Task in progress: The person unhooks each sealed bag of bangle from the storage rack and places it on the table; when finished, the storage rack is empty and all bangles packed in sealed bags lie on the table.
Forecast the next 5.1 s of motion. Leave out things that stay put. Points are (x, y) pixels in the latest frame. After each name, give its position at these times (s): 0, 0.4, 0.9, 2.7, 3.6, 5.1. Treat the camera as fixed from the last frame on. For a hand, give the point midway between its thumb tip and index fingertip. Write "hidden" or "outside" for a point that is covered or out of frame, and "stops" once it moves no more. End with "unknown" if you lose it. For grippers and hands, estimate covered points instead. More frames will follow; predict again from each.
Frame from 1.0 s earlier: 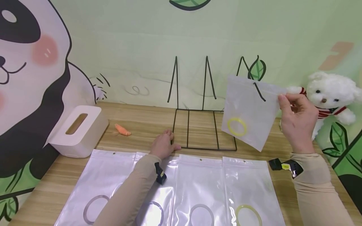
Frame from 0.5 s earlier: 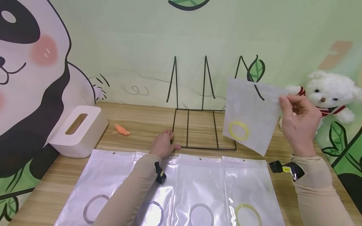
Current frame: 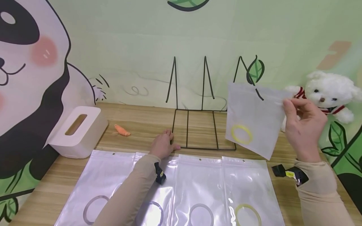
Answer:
sealed bag with yellow bangle: (256, 119) (260, 124) (267, 127) (322, 178) (308, 195) hidden
right hand: (276, 102) (281, 105) (294, 109) (339, 143) (318, 157) unknown

